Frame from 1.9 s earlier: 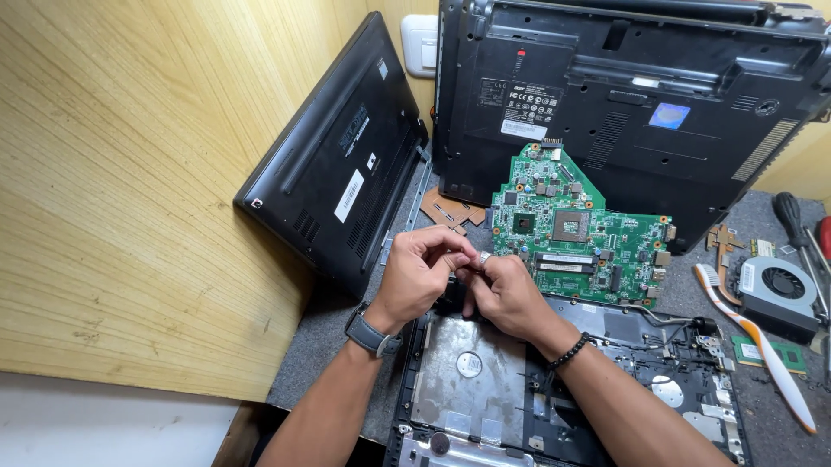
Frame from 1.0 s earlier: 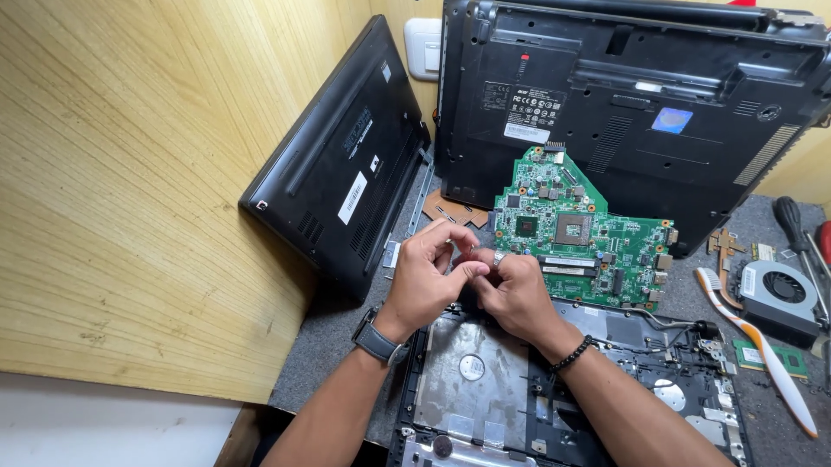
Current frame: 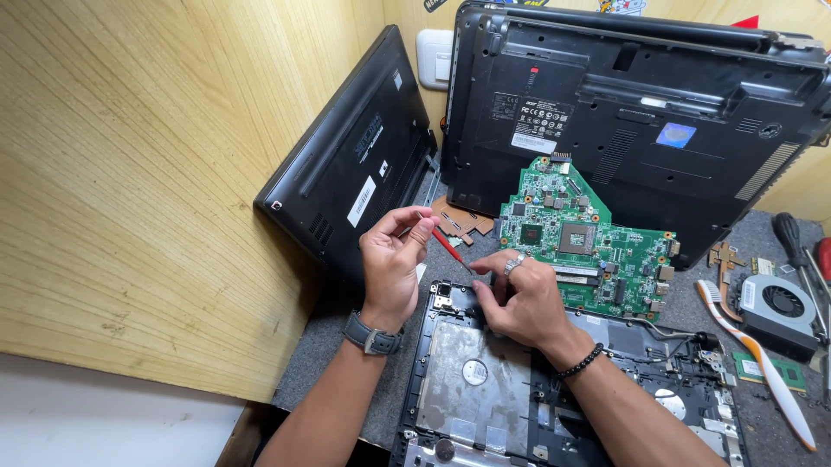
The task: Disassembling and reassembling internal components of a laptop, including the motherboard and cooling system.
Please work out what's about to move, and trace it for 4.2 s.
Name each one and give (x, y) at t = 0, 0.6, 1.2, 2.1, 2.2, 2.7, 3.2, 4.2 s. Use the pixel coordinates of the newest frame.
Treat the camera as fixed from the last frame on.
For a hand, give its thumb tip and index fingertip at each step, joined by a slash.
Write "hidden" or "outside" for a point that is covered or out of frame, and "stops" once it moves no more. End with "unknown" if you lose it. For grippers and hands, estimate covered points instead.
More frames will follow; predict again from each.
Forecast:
left hand: (431, 215)/(431, 207) (434, 216)/(433, 208) (479, 289)/(479, 285) (499, 283)/(498, 287) (569, 307)/(569, 312) (719, 354)/(706, 352) (711, 347)/(701, 351) (698, 348)/(692, 345)
right hand: (477, 280)/(471, 270) (538, 233)/(523, 233) (751, 309)/(754, 306) (798, 309)/(790, 295) (794, 307)/(779, 296) (775, 304)/(781, 296) (760, 317)/(754, 311) (717, 362)/(728, 348)

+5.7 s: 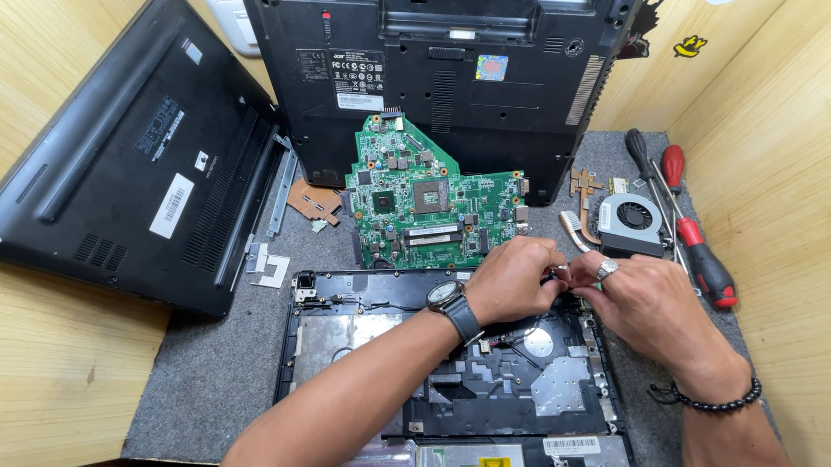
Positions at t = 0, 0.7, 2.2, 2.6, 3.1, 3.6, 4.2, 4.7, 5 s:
left hand: (561, 284)/(560, 281) (561, 216)/(584, 230) (613, 253)/(624, 241) (604, 253)/(619, 244) (613, 263)/(629, 251) (610, 257)/(616, 251) (567, 311)/(582, 261) (572, 282)/(586, 267) (574, 307)/(583, 266)
right hand: (577, 289)/(582, 276) (602, 262)/(604, 252) (580, 274)/(590, 282) (584, 265)/(580, 241) (585, 262)/(579, 241) (582, 264)/(597, 277) (577, 270)/(587, 272) (579, 276)/(586, 284) (578, 275)/(590, 282)

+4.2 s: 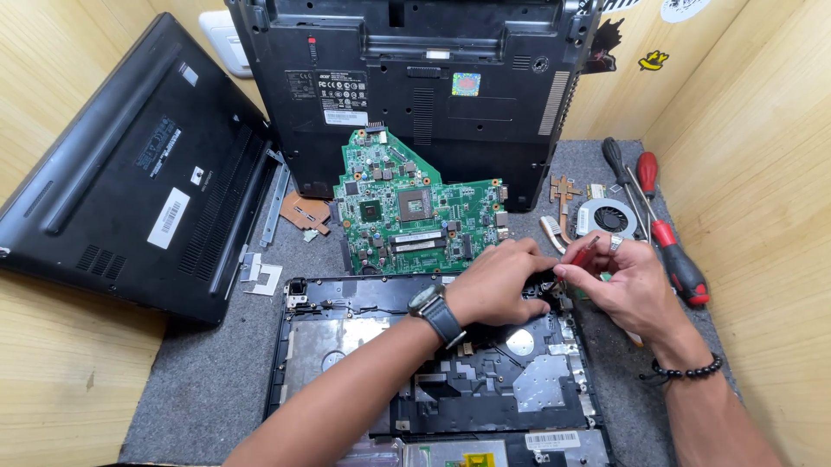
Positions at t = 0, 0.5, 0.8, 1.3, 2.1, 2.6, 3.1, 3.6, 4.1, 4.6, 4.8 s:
small red precision screwdriver: (580, 259) (579, 266) (582, 265) (580, 264) (576, 282) (567, 281) (566, 282) (555, 288) (587, 268) (584, 300) (578, 304)
left hand: (549, 311)/(562, 263) (554, 283)/(567, 269) (556, 307)/(564, 268) (571, 405)/(549, 258) (572, 392)/(549, 292) (571, 390)/(545, 298) (570, 388)/(546, 296) (572, 389)/(543, 295) (574, 388)/(549, 279) stops
right hand: (556, 271)/(566, 272) (558, 277)/(564, 283) (556, 275)/(569, 281) (556, 270)/(566, 280) (563, 293)/(558, 295) (546, 300)/(564, 284) (542, 298)/(565, 295) (546, 303)/(551, 274) (591, 256)/(618, 231) (584, 278)/(585, 261) (579, 283)/(578, 266)

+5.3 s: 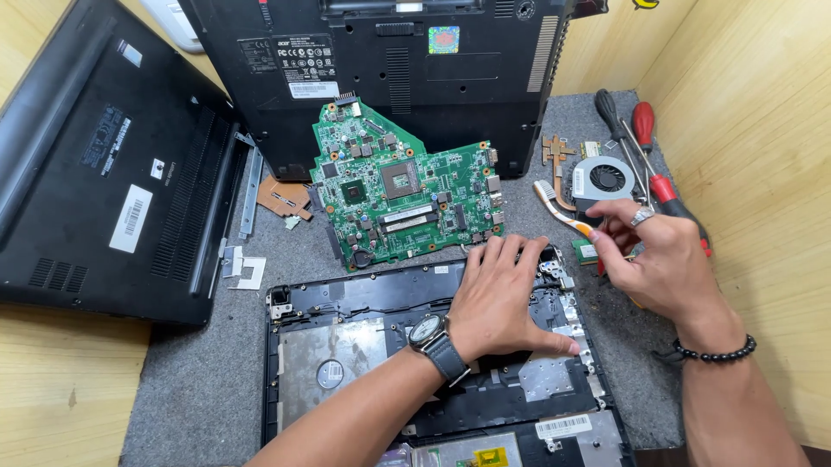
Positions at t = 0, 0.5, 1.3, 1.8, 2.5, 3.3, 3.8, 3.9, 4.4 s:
small red precision screwdriver: (602, 257) (658, 200) (670, 206) (643, 225) (607, 249) (582, 258) (565, 263) (557, 263) (562, 257)
left hand: (583, 353)/(546, 244) (581, 353)/(544, 244) (579, 353)/(544, 243) (579, 352)/(545, 242) (580, 353)/(545, 245) (577, 352)/(540, 264) (577, 350)/(541, 252) (577, 350)/(540, 257) (579, 352)/(543, 250)
right hand: (597, 233)/(591, 214) (641, 198)/(642, 202) (664, 203)/(655, 213) (638, 267)/(635, 272) (590, 257)/(591, 262) (551, 262)/(543, 264) (576, 249)/(551, 247) (567, 248)/(545, 249) (572, 244)/(551, 244)

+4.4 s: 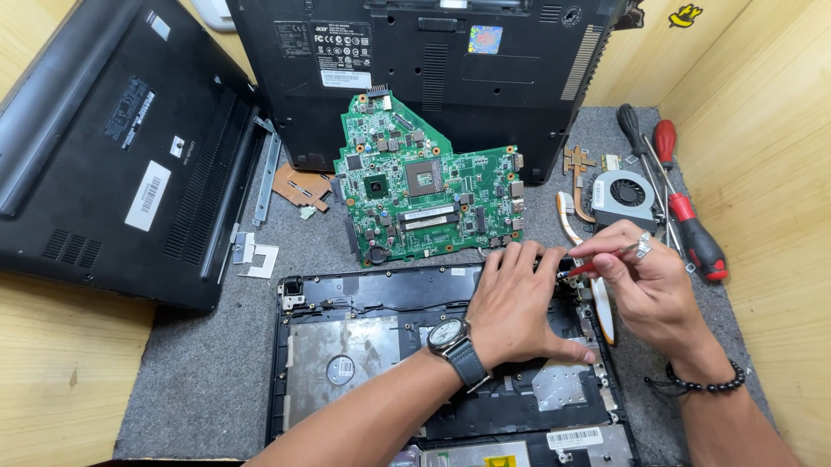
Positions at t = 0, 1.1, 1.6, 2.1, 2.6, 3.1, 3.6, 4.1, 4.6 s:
small red precision screwdriver: (586, 267) (595, 257) (601, 257) (592, 256) (586, 261) (591, 253) (595, 254) stops
left hand: (597, 364)/(563, 258) (596, 363)/(563, 253) (596, 364)/(562, 254) (595, 363)/(563, 253) (596, 365)/(561, 257) (595, 364)/(558, 266) (619, 273)/(618, 228) (598, 242)/(603, 251) (608, 245)/(610, 251)
right hand: (597, 254)/(574, 253) (608, 236)/(585, 240) (616, 234)/(593, 243) (606, 234)/(585, 242) (594, 240)/(584, 256) (576, 262)/(564, 258) (569, 254)/(580, 262) (579, 259)/(574, 254) (574, 262)/(585, 256)

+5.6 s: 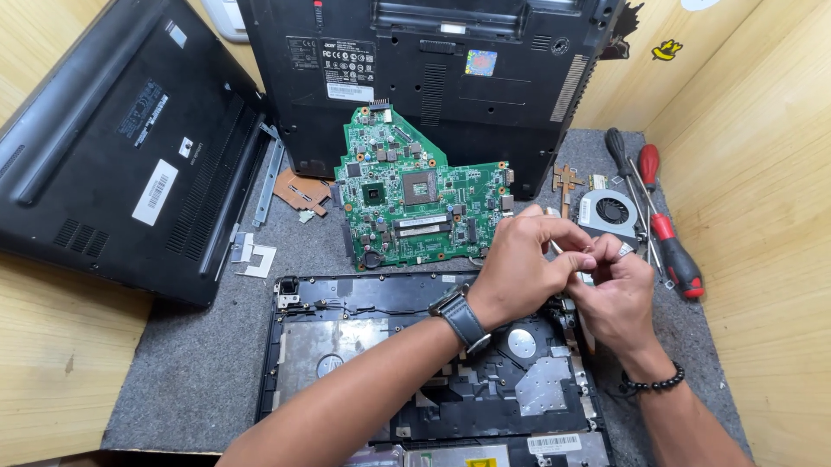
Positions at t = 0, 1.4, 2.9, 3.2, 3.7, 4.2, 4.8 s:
left hand: (591, 256)/(592, 252) (583, 269)/(597, 281) (580, 257)/(583, 258) (577, 256)/(585, 263) (579, 257)/(581, 260) (581, 255)/(585, 261) (585, 262)/(592, 256)
right hand: (563, 264)/(578, 272) (559, 280)/(578, 294) (562, 269)/(564, 277) (562, 265)/(577, 276) (562, 269)/(565, 275) (557, 268)/(551, 271) (557, 266)/(550, 250)

